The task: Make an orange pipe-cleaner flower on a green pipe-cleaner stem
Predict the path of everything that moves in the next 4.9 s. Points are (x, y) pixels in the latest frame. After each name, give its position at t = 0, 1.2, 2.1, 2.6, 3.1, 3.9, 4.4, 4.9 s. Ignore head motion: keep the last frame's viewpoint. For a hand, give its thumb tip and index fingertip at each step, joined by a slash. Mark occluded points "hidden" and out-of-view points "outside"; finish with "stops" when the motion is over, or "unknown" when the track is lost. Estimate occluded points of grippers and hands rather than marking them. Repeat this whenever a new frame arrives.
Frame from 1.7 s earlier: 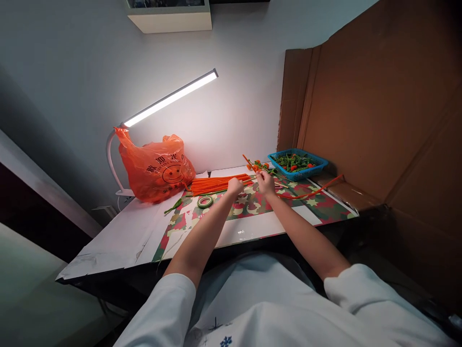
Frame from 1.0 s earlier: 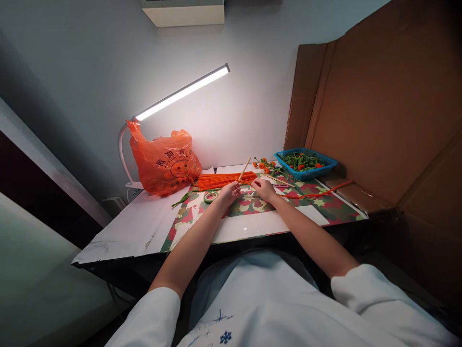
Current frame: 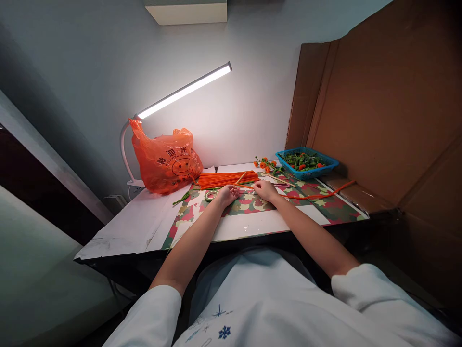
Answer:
thin wooden stick: (240, 179) (244, 180) (246, 181) (246, 181) (250, 181) (260, 198) (255, 200) (244, 184)
orange pipe cleaner: (303, 199) (301, 197) (299, 197) (299, 197) (299, 197) (310, 195) (306, 191) (297, 184)
right hand: (255, 187)/(257, 192) (254, 190)/(255, 194) (253, 191)/(256, 195) (253, 192)/(256, 196) (255, 187)/(257, 192) (256, 177)/(256, 181) (254, 178)/(254, 181) (243, 186)/(244, 190)

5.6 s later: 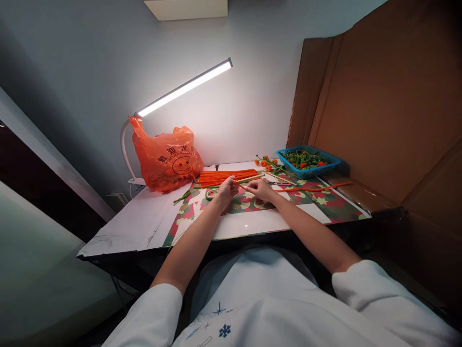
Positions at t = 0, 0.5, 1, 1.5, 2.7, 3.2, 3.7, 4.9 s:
thin wooden stick: (247, 180) (255, 195) (254, 184) (252, 180) (256, 179) (261, 173) (257, 174) (255, 173)
orange pipe cleaner: (295, 190) (304, 190) (304, 189) (297, 185) (301, 187) stops
left hand: (238, 180)/(233, 181) (243, 185)/(240, 184) (243, 187)/(245, 187) (243, 186)/(245, 190) (243, 181)/(244, 189) (244, 181)/(244, 186) (248, 188)/(247, 190) (248, 191)/(246, 194)
right hand: (244, 188)/(248, 193) (248, 183)/(250, 186) (250, 181)/(251, 185) (249, 182)/(250, 186) (244, 187)/(249, 189) (245, 182)/(248, 183) (245, 183)/(249, 186) (248, 187)/(249, 189)

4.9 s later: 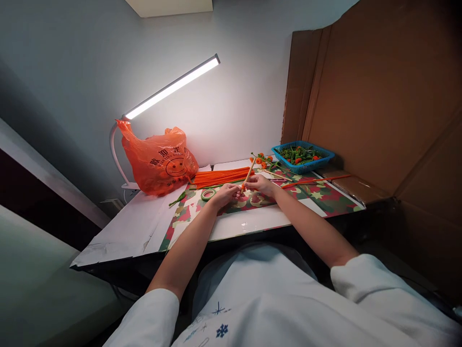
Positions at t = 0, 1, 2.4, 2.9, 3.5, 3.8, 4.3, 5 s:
left hand: (244, 189)/(242, 193) (241, 182)/(241, 179) (242, 184)/(240, 187) (247, 186)/(243, 180) (245, 183)/(243, 185) (242, 181)/(240, 185) (243, 181)/(243, 184) (240, 179)/(237, 186)
right hand: (243, 185)/(245, 188) (243, 180)/(245, 182) (243, 183)/(242, 184) (243, 177)/(247, 181) (241, 180)/(246, 183) (243, 179)/(244, 181) stops

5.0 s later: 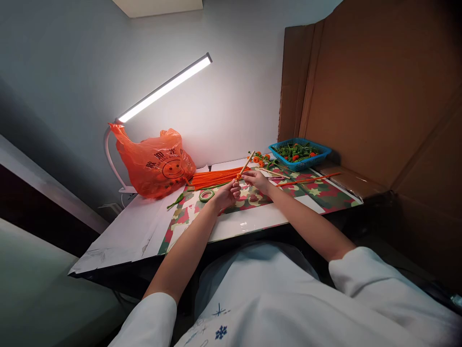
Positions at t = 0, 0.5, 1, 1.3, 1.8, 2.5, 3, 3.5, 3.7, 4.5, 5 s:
thin wooden stick: (245, 166) (248, 170) (249, 170) (249, 170) (248, 176) (241, 178) (237, 168) (249, 194) (244, 192) (247, 193) (235, 181)
orange pipe cleaner: (292, 183) (291, 183) (291, 183) (291, 183) (290, 186) (273, 176) (273, 180) (277, 181) (280, 182) (280, 182) (277, 186)
left hand: (237, 179)/(234, 186) (231, 177)/(232, 186) (235, 179)/(236, 186) (237, 179)/(237, 187) (238, 179)/(232, 190) (237, 182)/(229, 192) (227, 176)/(223, 185) (238, 187)/(229, 194) (234, 186)/(227, 194) (232, 187)/(230, 193) (224, 181)/(222, 190)
right hand: (240, 176)/(240, 178) (239, 178)/(239, 180) (238, 181)/(238, 180) (238, 182)/(238, 181) (238, 187)/(240, 188) (237, 178)/(240, 182) (234, 183)/(239, 189) (236, 182)/(243, 187) (237, 184)/(245, 189) (236, 186)/(243, 190) (235, 184)/(241, 189)

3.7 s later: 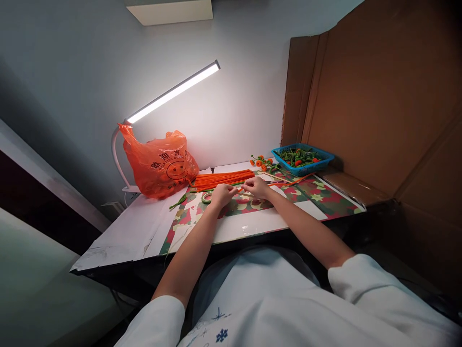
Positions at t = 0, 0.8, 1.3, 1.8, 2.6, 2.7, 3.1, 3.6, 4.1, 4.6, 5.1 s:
thin wooden stick: (247, 195) (249, 196) (238, 183) (240, 178) (241, 186) (241, 187) (247, 198) (248, 202) (253, 199) (253, 199) (247, 195)
orange pipe cleaner: (283, 186) (283, 186) (280, 190) (284, 192) (276, 183) (276, 183) (285, 194) (288, 195) (288, 195) (288, 194) (285, 191)
left hand: (236, 188)/(230, 196) (235, 189)/(233, 196) (227, 183)/(225, 192) (226, 182)/(220, 188) (227, 183)/(220, 190) (227, 184)/(221, 190) (233, 190)/(231, 196) (237, 193)/(233, 200) (241, 192)/(239, 200) (242, 193)/(239, 200) (238, 189)/(233, 198)

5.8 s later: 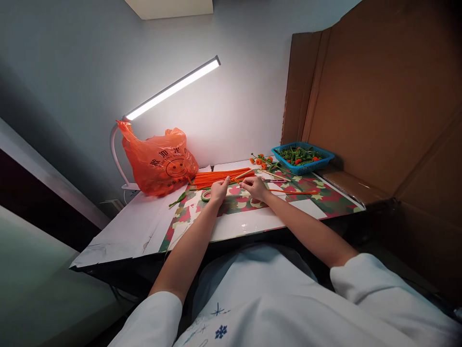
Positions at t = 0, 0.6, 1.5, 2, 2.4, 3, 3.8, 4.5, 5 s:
thin wooden stick: (241, 175) (244, 184) (242, 180) (244, 182) (246, 187) (245, 191) (240, 179) (242, 178) (244, 180)
orange pipe cleaner: (279, 192) (286, 194) (278, 191) (279, 190) (278, 187) (279, 189) (274, 191) (274, 193) (271, 182)
left hand: (230, 176)/(222, 188) (234, 182)/(227, 189) (232, 179)/(225, 190) (231, 181)/(224, 188) (231, 185)/(224, 189) (232, 186)/(224, 192) (228, 179)/(226, 191) (227, 181)/(221, 188) (233, 184)/(225, 188)

